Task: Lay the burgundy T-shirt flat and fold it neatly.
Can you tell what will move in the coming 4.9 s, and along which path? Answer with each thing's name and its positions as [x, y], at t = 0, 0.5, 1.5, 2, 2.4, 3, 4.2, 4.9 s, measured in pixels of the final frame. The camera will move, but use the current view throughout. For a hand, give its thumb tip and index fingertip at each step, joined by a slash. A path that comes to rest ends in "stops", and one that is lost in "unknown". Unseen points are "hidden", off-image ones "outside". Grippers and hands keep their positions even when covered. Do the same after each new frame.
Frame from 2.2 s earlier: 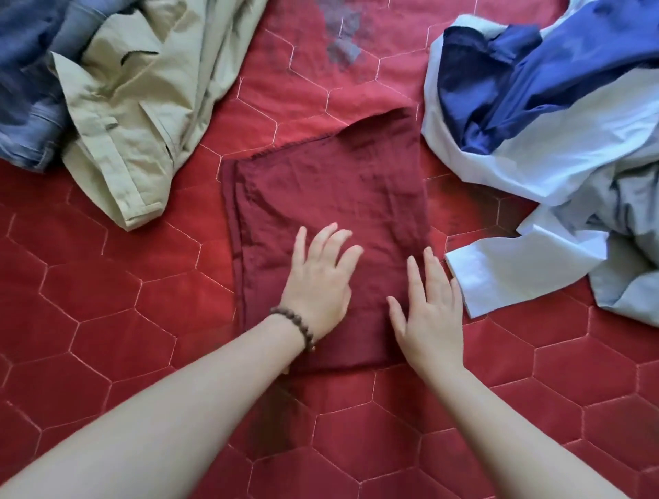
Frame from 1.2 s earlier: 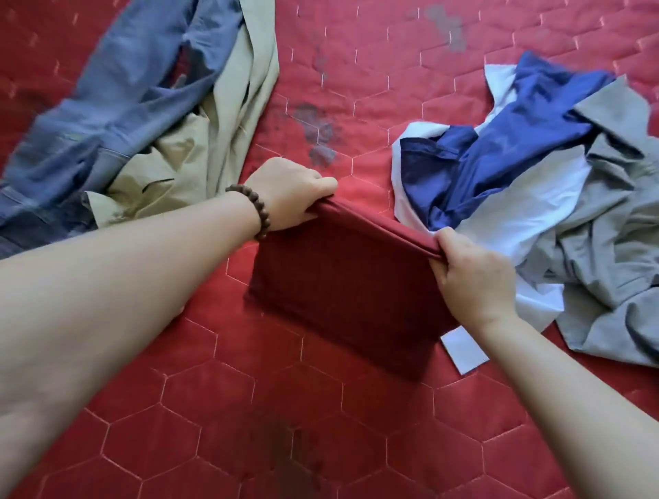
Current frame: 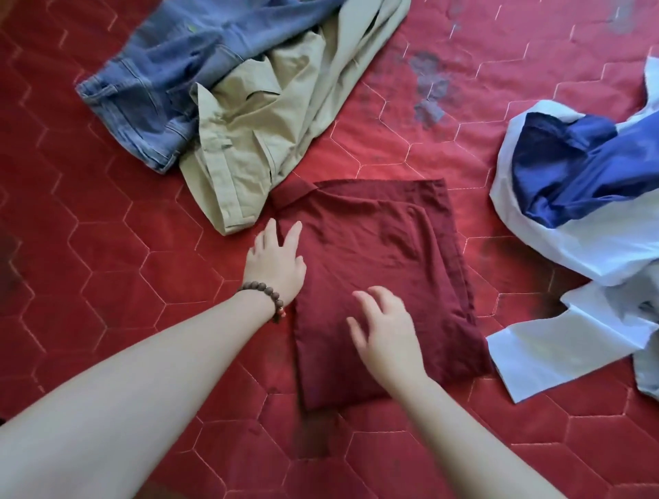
burgundy T-shirt: [376, 273] [371, 295] [384, 267] [383, 294] [384, 294] [384, 293] [380, 297] [385, 292]
left hand: [298, 256]/[295, 219] [316, 264]/[316, 229] [364, 323]/[361, 279] [310, 260]/[299, 250] [313, 269]/[305, 273] [309, 324]/[304, 334] [347, 309]/[349, 272] [318, 321]/[329, 319]
right hand: [349, 318]/[356, 291] [417, 332]/[442, 297] [367, 324]/[375, 287] [439, 270]/[463, 253] [432, 286]/[452, 295] [443, 336]/[465, 345] [392, 317]/[391, 282] [470, 335]/[425, 322]

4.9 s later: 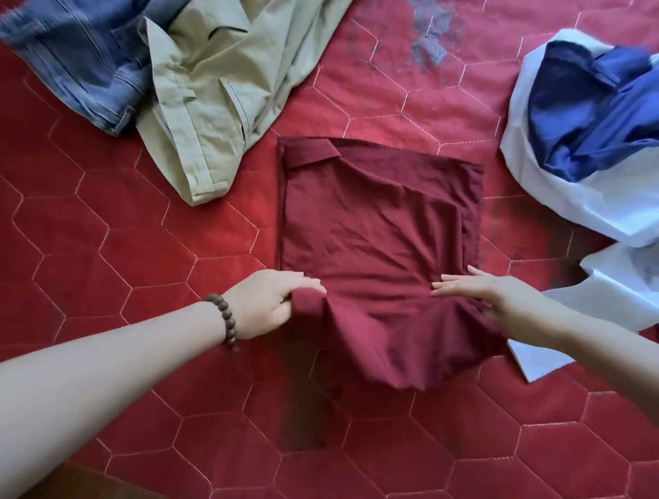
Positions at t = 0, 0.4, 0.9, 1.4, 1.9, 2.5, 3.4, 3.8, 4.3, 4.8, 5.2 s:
burgundy T-shirt: [381, 262] [381, 206] [373, 207] [384, 200] [384, 200] [384, 200] [307, 256] [159, 292] [130, 285] stops
left hand: [305, 298]/[319, 295] [299, 211]/[301, 214] [283, 199]/[271, 218] [343, 190]/[342, 159] [342, 204]/[334, 162] [336, 198]/[322, 156] [248, 260]/[219, 226] [87, 320]/[39, 302] [80, 306]/[62, 281] [90, 302]/[63, 276] [114, 257]/[83, 221]
right hand: [478, 308]/[428, 295] [446, 224]/[455, 242] [456, 215]/[458, 237] [356, 196]/[356, 165] [441, 203]/[448, 173] [418, 208]/[426, 176] [351, 244]/[365, 211] [184, 259]/[183, 223] [78, 304]/[53, 279] [133, 260]/[128, 220] [140, 236]/[143, 198]

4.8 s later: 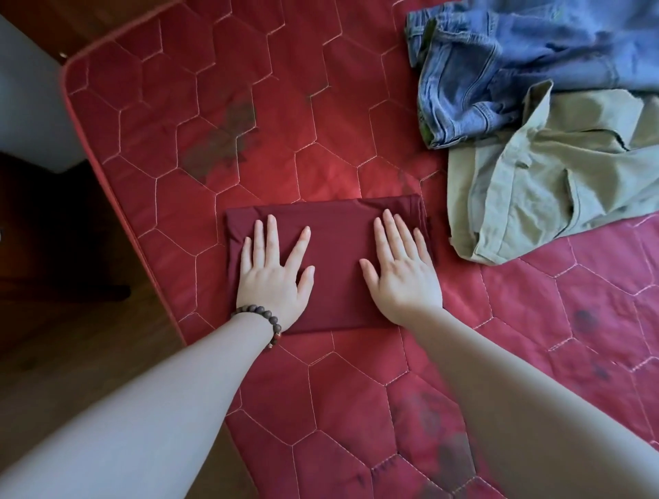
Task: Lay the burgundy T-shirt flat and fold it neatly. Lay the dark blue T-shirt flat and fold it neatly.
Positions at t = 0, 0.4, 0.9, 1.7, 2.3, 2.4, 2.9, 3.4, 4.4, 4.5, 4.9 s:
left hand: [308, 265]/[302, 228] [412, 278]/[403, 226] outside outside unknown
right hand: [365, 258]/[382, 220] [443, 275]/[459, 240] outside outside unknown

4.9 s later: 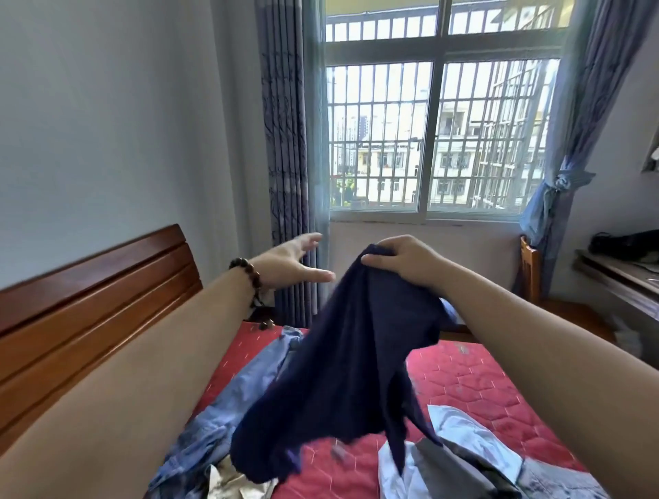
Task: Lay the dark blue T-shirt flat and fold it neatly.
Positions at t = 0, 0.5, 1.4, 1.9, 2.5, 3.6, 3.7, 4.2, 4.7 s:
dark blue collared T-shirt: [345, 365] [376, 396] [361, 341] [353, 354] [368, 373] [364, 356] [364, 353] [348, 333] [333, 345]
left hand: [334, 282]/[322, 241] [386, 286]/[394, 271] [315, 224]/[313, 226] [300, 238]/[299, 240] [280, 260]/[287, 264] [341, 257]/[337, 266] [351, 253]/[344, 266] [339, 245]/[344, 245] [362, 258]/[354, 249]
right hand: [361, 259]/[366, 267] [371, 258]/[371, 269] [389, 234]/[393, 252] [412, 220]/[409, 229] [421, 245]/[422, 250] [402, 244]/[413, 251] [387, 245]/[397, 254] [384, 233]/[389, 246] [370, 245]/[347, 249]

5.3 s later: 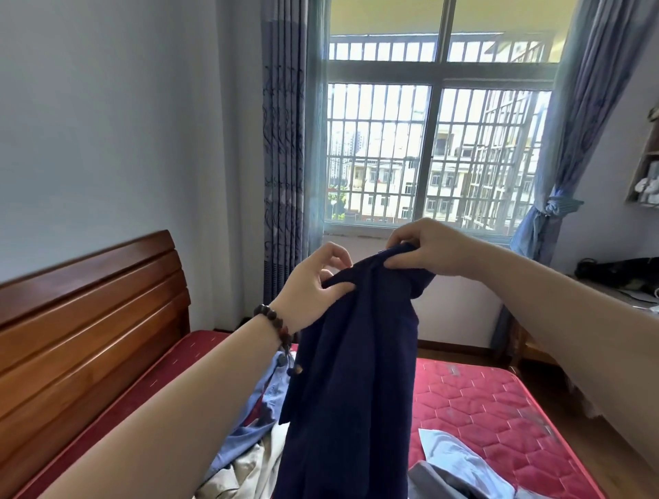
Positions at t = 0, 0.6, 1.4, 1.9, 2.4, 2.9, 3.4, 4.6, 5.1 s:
dark blue collared T-shirt: [352, 386] [380, 367] [373, 396] [383, 374] [394, 370] [378, 388] [358, 393] outside outside
left hand: [350, 284]/[349, 270] [358, 323]/[349, 322] [352, 308]/[338, 309] [336, 341]/[320, 344] [319, 387]/[299, 393] [277, 331]/[236, 343] [246, 323]/[245, 325] outside outside
right hand: [383, 260]/[384, 261] [385, 241]/[378, 237] [433, 244]/[426, 243] [404, 235]/[394, 235] [440, 232]/[433, 229] [454, 277]/[446, 275] [454, 277]/[444, 273] outside outside

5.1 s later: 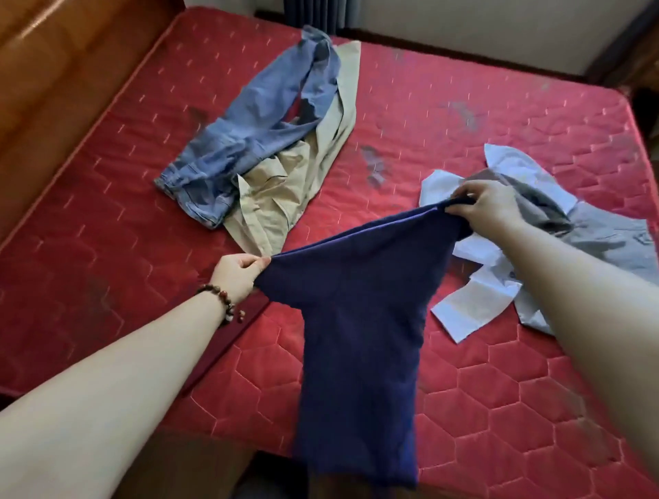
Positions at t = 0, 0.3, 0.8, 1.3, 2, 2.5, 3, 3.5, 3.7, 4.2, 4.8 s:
dark blue collared T-shirt: [362, 340] [362, 327] [364, 306] stops
left hand: [268, 259]/[269, 269] [280, 241]/[276, 255] [316, 227]/[313, 220] [332, 217]/[320, 217] [370, 245]/[360, 225] [366, 248]/[358, 228] [358, 297]/[351, 278] [352, 339]/[348, 315] [332, 354]/[323, 327] [330, 414]/[322, 383] [359, 369]/[355, 342]
right hand: [448, 211]/[449, 205] [413, 207]/[413, 202] [385, 206]/[384, 198] [374, 211]/[382, 200] [384, 219]/[390, 201] [384, 226]/[389, 210] [368, 292]/[373, 275] [358, 341]/[364, 321] [385, 370]/[399, 353] [387, 419]/[399, 394] [368, 367]/[379, 346]

